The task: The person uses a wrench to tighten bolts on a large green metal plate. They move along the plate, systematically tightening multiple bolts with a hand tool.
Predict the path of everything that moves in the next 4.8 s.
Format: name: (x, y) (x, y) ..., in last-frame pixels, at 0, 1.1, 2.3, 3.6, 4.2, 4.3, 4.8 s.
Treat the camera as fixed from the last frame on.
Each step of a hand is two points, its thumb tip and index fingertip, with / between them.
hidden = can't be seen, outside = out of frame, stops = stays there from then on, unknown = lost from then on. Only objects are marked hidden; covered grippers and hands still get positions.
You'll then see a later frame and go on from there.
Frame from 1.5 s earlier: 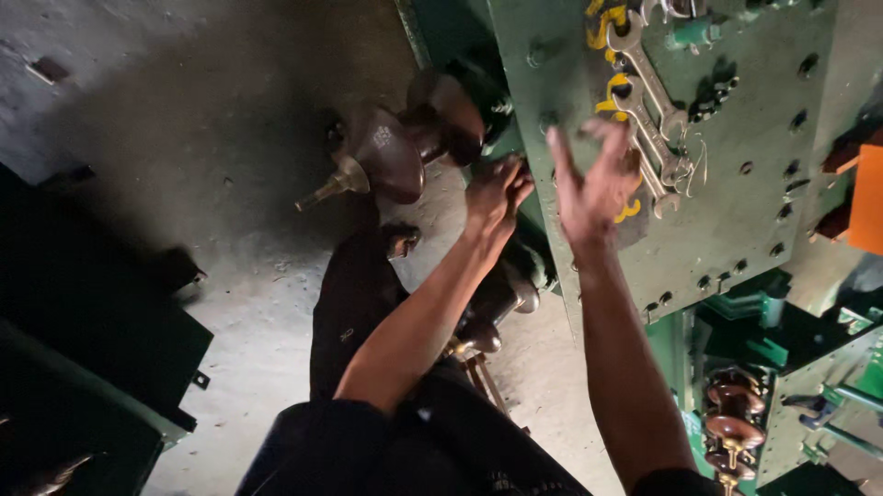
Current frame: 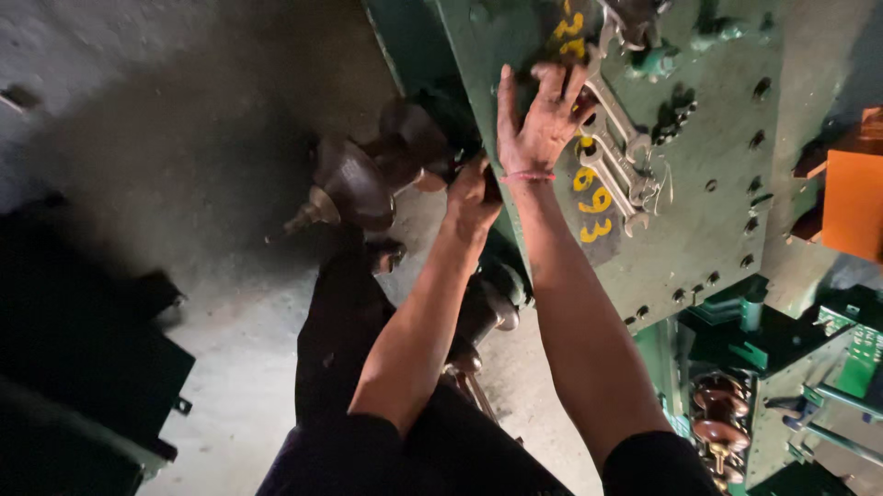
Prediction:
left hand: (498, 146)/(513, 139) (498, 145)/(509, 137) (504, 149)/(507, 149) (501, 158)/(509, 151) (496, 162)/(497, 158) (497, 164)/(496, 157) (494, 171)/(497, 167)

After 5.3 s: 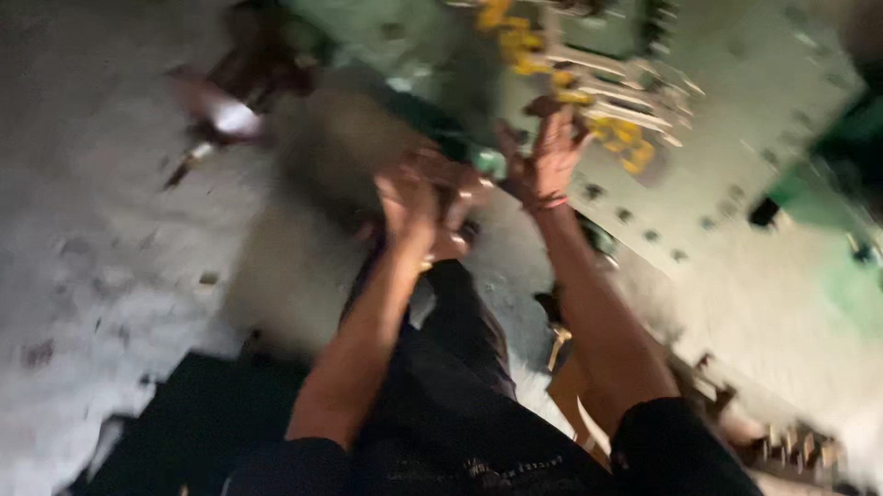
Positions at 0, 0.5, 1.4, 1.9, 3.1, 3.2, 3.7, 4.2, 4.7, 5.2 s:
left hand: (436, 172)/(439, 166) (457, 137)/(457, 127) (419, 109)/(415, 88) (418, 151)/(430, 163) (458, 139)/(472, 130) (457, 132)/(472, 124) (423, 102)/(433, 101) (409, 97)/(432, 97) (421, 96)/(442, 88) (430, 157)/(425, 150)
right hand: (508, 125)/(536, 110) (649, 64)/(684, 53) (652, 15)/(670, 9) (473, 155)/(493, 146) (490, 91)/(499, 102) (487, 89)/(496, 100) outside/(475, 3) outside/(475, 2) outside outside

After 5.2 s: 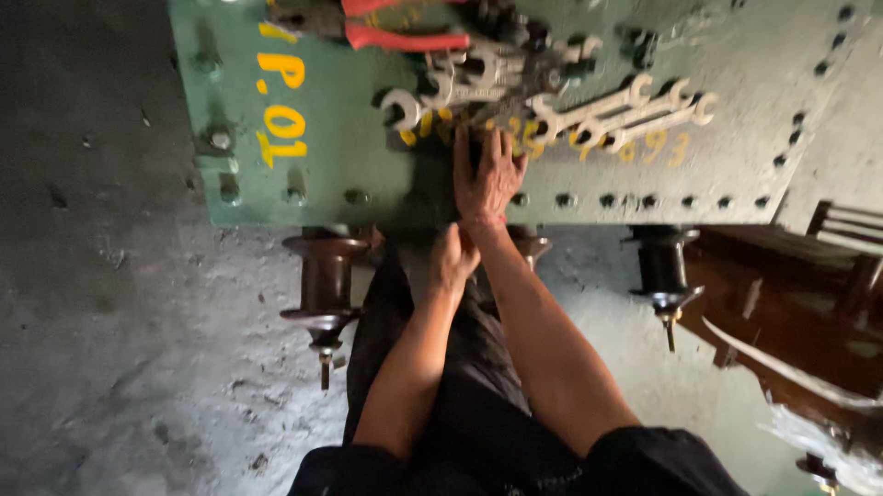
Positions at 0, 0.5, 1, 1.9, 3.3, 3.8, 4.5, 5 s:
small metal nut: hidden hidden hidden hidden hidden hidden (667, 20) (634, 46)
left hand: (482, 230)/(473, 223) (479, 232)/(482, 226) (459, 213)/(469, 204) (437, 200)/(442, 183) (440, 189)/(451, 178) (421, 209)/(427, 195) (443, 193)/(450, 187) (451, 216)/(455, 216)
right hand: (463, 131)/(481, 130) (463, 131)/(475, 137) (462, 128)/(474, 131) (701, 47)/(705, 12) unknown

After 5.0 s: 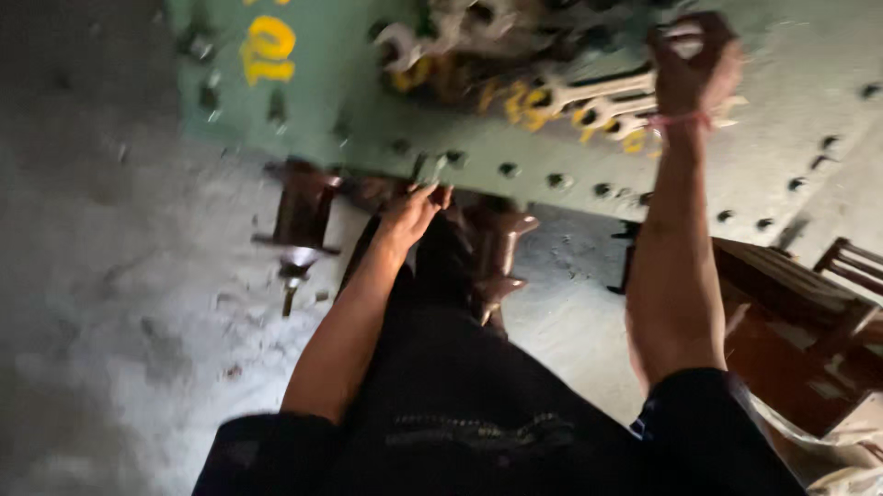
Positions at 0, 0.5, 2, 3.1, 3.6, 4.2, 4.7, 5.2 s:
small metal nut: (665, 30) (442, 204) hidden hidden hidden hidden hidden hidden
left hand: (439, 178)/(445, 178) (437, 195)/(443, 188) (427, 158)/(417, 132) (425, 168)/(407, 135) (401, 143)/(409, 121) (407, 157)/(410, 134) (407, 164)/(408, 138) (405, 163)/(407, 141)
right hand: (640, 34)/(661, 31) (447, 213)/(459, 191) (401, 161)/(408, 154) (392, 141)/(404, 137) (393, 141)/(409, 149) (392, 146)/(411, 147) (388, 142)/(409, 144) (392, 152)/(414, 154)

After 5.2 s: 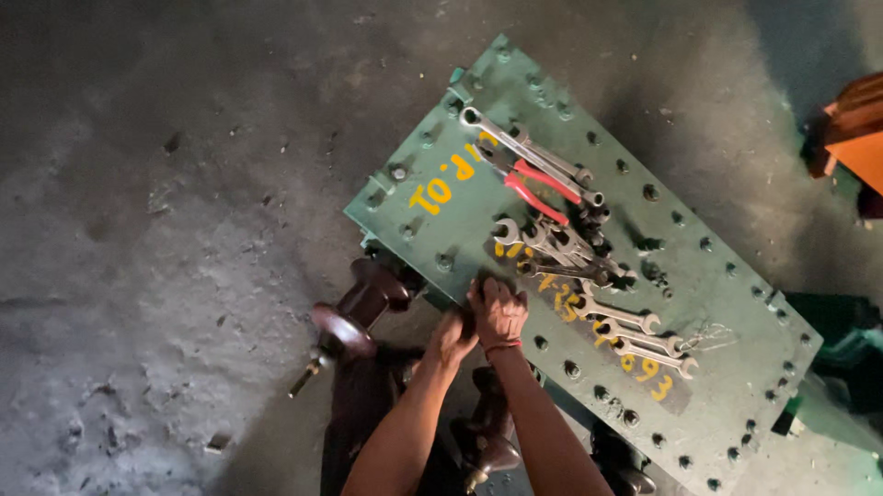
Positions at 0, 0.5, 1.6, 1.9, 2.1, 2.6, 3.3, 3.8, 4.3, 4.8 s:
small metal nut: hidden hidden hidden hidden hidden hidden hidden (658, 278) (657, 279) (597, 320)
left hand: (464, 300)/(473, 286) (461, 297)/(470, 282) (461, 304)/(463, 300) (465, 300)/(472, 298) (464, 295)/(470, 295) (464, 298)/(469, 299) (411, 274)/(423, 269) (409, 275)/(420, 269) (423, 279)/(426, 272) (424, 299)/(429, 295)
right hand: (472, 283)/(486, 292) (471, 278)/(485, 288) (464, 290)/(487, 290) (469, 296)/(487, 286) (466, 288)/(482, 287) (467, 285)/(485, 284) (671, 297)/(690, 294) (647, 280)/(667, 272) (645, 279)/(660, 280) (594, 329)/(602, 323)

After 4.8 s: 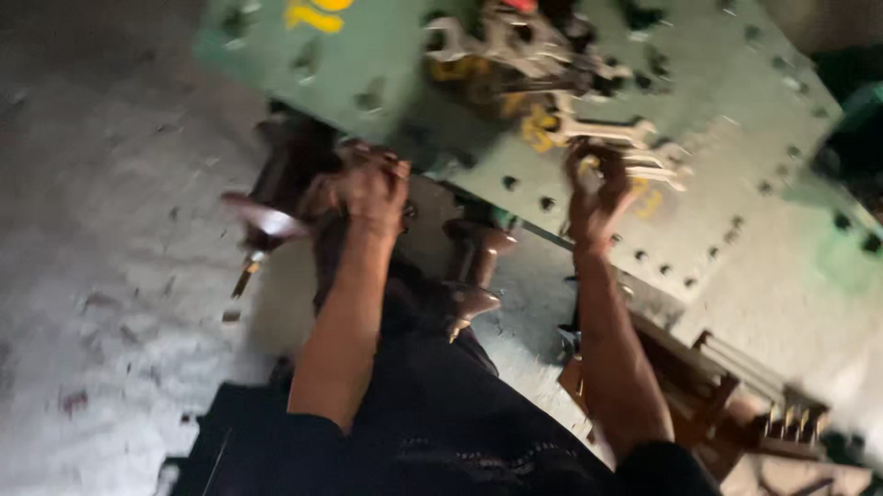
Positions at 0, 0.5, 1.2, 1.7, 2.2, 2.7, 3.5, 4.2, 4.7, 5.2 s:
small metal nut: (579, 149) (389, 203) hidden hidden hidden hidden hidden hidden hidden hidden
left hand: (366, 157)/(371, 151) (384, 198)/(385, 190) (384, 122)/(388, 113) (374, 113)/(380, 103) (373, 122)/(375, 109) (369, 120)/(373, 108) (366, 107)/(375, 101) (375, 116)/(384, 114) (383, 113)/(390, 110) (385, 112)/(390, 109)
right hand: (575, 160)/(586, 151) (383, 211)/(391, 194) (370, 107)/(381, 84) (370, 103)/(388, 106) (353, 96)/(383, 105) (355, 93)/(387, 104) (353, 89)/(387, 102) (374, 114)/(386, 99) (370, 108)/(394, 96) (383, 110)/(401, 103)

